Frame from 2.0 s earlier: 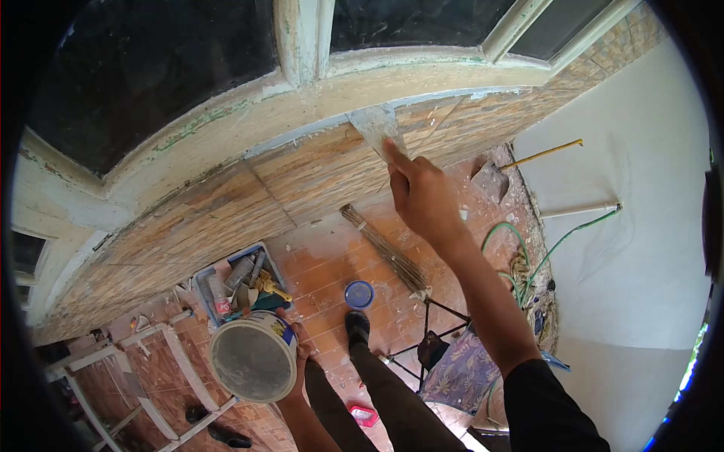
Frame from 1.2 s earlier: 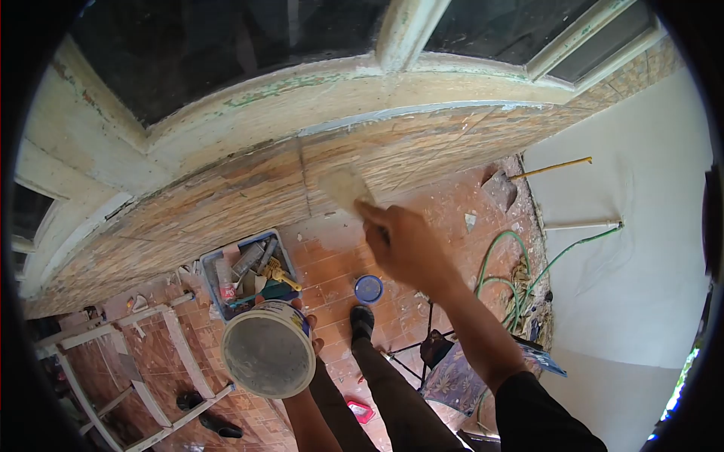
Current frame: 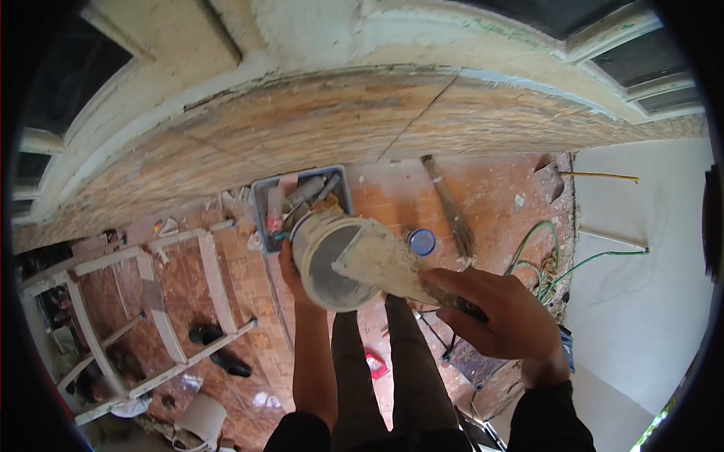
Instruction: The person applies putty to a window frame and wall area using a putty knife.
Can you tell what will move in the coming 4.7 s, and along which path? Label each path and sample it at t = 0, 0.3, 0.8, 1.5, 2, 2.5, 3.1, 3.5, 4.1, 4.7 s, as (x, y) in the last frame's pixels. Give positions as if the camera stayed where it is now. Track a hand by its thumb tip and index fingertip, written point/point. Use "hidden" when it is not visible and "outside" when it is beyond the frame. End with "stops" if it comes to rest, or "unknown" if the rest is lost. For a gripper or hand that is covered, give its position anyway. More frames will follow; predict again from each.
metal putty knife with dark handle: (405, 278) (391, 275) (376, 291) (369, 281) (398, 278) (489, 191) (473, 123) (516, 151) (514, 131) (490, 133)
white plastic tub of putty: (336, 260) (356, 260) (341, 263) (344, 265) (347, 249) (388, 177) (375, 165) (367, 214) (353, 239) (330, 258)
left hand: (274, 245)/(305, 219) (302, 223)/(346, 206) (279, 254)/(307, 211) (282, 244)/(315, 217) (293, 236)/(327, 214) (349, 175)/(384, 154) (350, 168)/(394, 141) (341, 214)/(384, 184) (335, 234)/(372, 204) (311, 251)/(343, 222)
right hand: (444, 314)/(427, 269) (435, 315)/(408, 266) (392, 330)/(396, 286) (396, 316)/(373, 279) (436, 307)/(422, 286) (492, 221)/(494, 185) (468, 142)/(481, 126) (517, 169)/(525, 146) (509, 143)/(521, 128) (489, 138)/(491, 123)

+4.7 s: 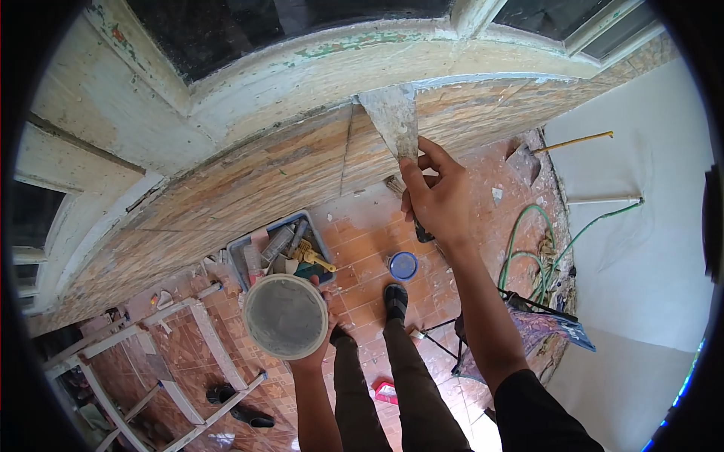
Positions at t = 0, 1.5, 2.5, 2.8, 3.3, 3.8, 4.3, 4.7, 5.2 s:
metal putty knife with dark handle: (405, 154) (395, 182) (399, 144) (417, 160) (424, 133) (426, 142) (432, 172) (399, 143) (458, 139)
white plastic tub of putty: (285, 316) (286, 316) (279, 317) (277, 318) (277, 322) (260, 323) (268, 321) (275, 320) (275, 321)
left hand: (266, 314)/(290, 280) (266, 307)/(284, 274) (260, 310)/(283, 279) (255, 310)/(276, 276) (259, 316)/(281, 283) (240, 318)/(259, 283) (254, 316)/(273, 277) (263, 312)/(284, 277) (263, 311)/(286, 277)
right hand: (401, 162)/(405, 142) (393, 194)/(394, 171) (397, 164)/(403, 131) (417, 184)/(422, 149) (421, 150)/(426, 126) (425, 168)/(431, 140) (437, 184)/(435, 159) (400, 166)/(405, 138) (456, 159)/(457, 137)

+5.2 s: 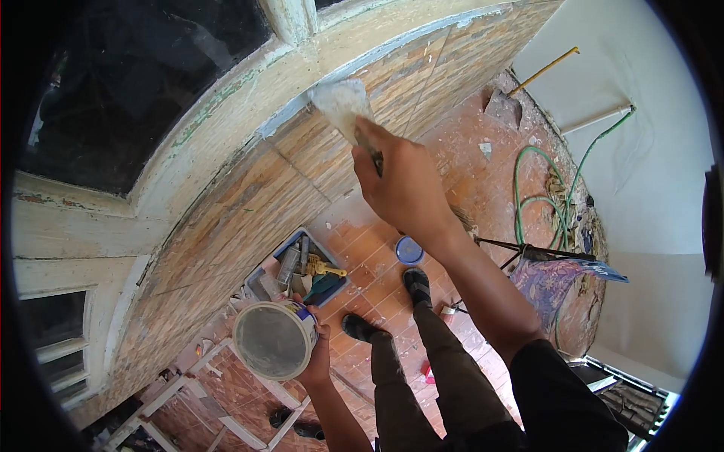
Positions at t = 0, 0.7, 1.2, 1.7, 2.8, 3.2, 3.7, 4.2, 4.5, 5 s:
metal putty knife with dark handle: (358, 130) (343, 177) (320, 199) (318, 230) (358, 123) (378, 106) (351, 120) (386, 114) (325, 142) (414, 96)
white plastic tub of putty: (275, 339) (275, 351) (273, 352) (273, 352) (331, 320) (321, 321) (316, 321) (313, 329) (308, 331) (313, 322)
left hand: (263, 333)/(275, 299) (261, 347)/(272, 314) (258, 348)/(268, 316) (257, 349)/(267, 318) (309, 314)/(320, 281) (302, 318)/(313, 283) (295, 322)/(312, 283) (292, 329)/(307, 292) (291, 331)/(305, 294) (292, 322)/(304, 285)
right hand: (360, 151)/(361, 127) (340, 164)/(331, 150) (317, 202)/(313, 182) (323, 249)/(322, 222) (368, 140)/(362, 110) (386, 121)/(383, 102) (361, 139)/(353, 112) (388, 132)/(389, 103) (333, 160)/(327, 126) (410, 110)/(410, 85)

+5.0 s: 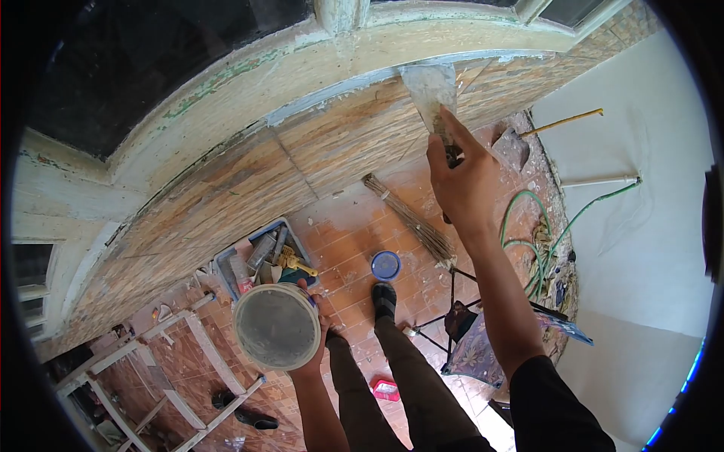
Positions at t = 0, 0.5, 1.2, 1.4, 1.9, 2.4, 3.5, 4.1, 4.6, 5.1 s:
metal putty knife with dark handle: (441, 124) (388, 126) (412, 117) (451, 104) (435, 107) (439, 107) (466, 254) (448, 262) (459, 290) (469, 254)
white plastic tub of putty: (277, 327) (281, 330) (282, 329) (292, 327) (320, 306) (345, 291) (399, 264) (397, 267) (396, 267) (381, 253)
left hand: (256, 322)/(276, 286) (264, 326)/(282, 291) (268, 323)/(283, 288) (277, 320)/(293, 285) (299, 301)/(324, 264) (324, 287)/(349, 247) (343, 246)/(376, 223) (341, 242)/(370, 221) (337, 247)/(365, 227) (317, 258)/(343, 220)
right hand: (433, 137)/(440, 111) (392, 146)/(395, 119) (418, 137)/(419, 109) (452, 121)/(454, 99) (438, 126)/(440, 102) (445, 126)/(442, 104) (498, 284)/(479, 256) (474, 286)/(455, 266) (475, 314)/(444, 287) (486, 274)/(472, 240)

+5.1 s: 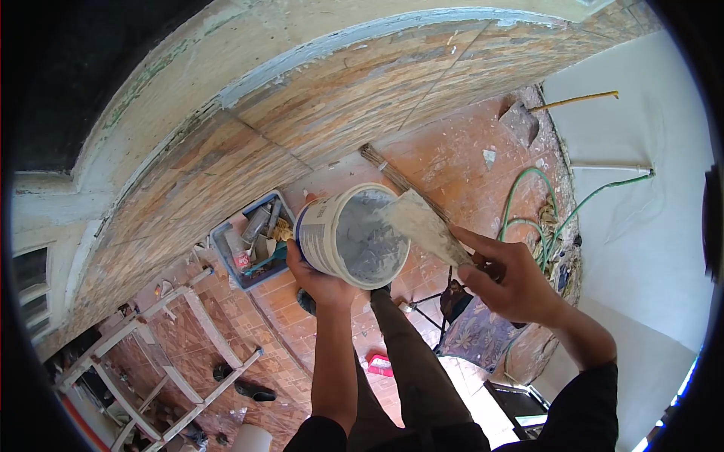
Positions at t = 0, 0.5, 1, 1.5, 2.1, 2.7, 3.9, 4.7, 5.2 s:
metal putty knife with dark handle: (447, 246) (459, 217) (387, 90) (392, 81) (401, 77) (438, 67) (471, 74) (437, 69) (548, 72)
white plastic tub of putty: (353, 236) (335, 216) (296, 273) (295, 278) (297, 286) (295, 282) (304, 278) (304, 276) (312, 273)
left hand: (285, 242)/(312, 201) (269, 231)/(295, 192) (264, 287)/(281, 257) (258, 292)/(277, 263) (264, 298)/(279, 271) (259, 296)/(276, 266) (271, 289)/(292, 261) (272, 284)/(293, 257) (280, 281)/(305, 252)
right hand: (464, 271)/(452, 229) (486, 237)/(446, 206) (370, 111)/(396, 82) (390, 104)/(399, 70) (404, 99)/(405, 66) (437, 87)/(445, 64) (472, 93)/(480, 69) (436, 89)/(439, 64) (539, 78)/(543, 68)

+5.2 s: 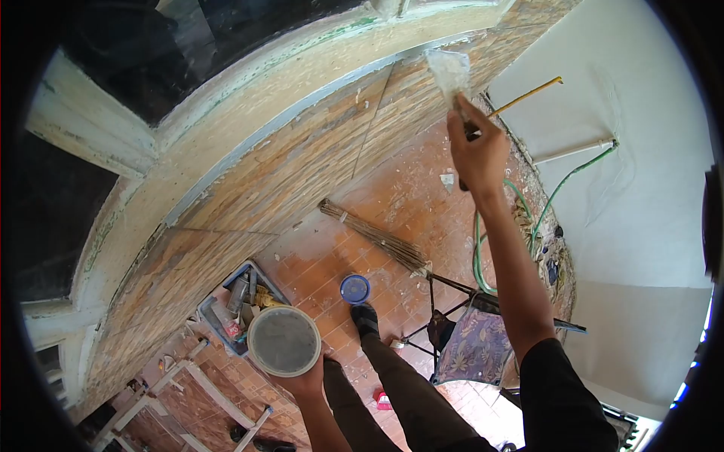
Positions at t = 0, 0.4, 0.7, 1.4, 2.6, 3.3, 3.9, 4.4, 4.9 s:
metal putty knife with dark handle: (459, 102) (393, 108) (422, 94) (419, 177) (201, 256) (338, 325) (363, 320) (316, 307) (259, 287)
white plastic tub of putty: (284, 341) (286, 343) (280, 346) (289, 358) (233, 418) (233, 421) (246, 398) (279, 377) (271, 403)
left hand: (257, 353)/(274, 324) (263, 355)/(289, 321) (256, 359)/(281, 322) (267, 370)/(289, 333) (218, 431)/(223, 403) (210, 417)/(217, 391) (216, 386)/(229, 358) (216, 399)/(222, 368) (221, 413)/(226, 382)
right hand: (449, 113)/(454, 98) (396, 128)/(397, 105) (425, 109)/(424, 92) (428, 172)/(407, 159) (197, 274)/(204, 243) (327, 342)/(348, 317) (352, 329)/(355, 312) (381, 324)/(393, 310) (251, 296)/(248, 297)

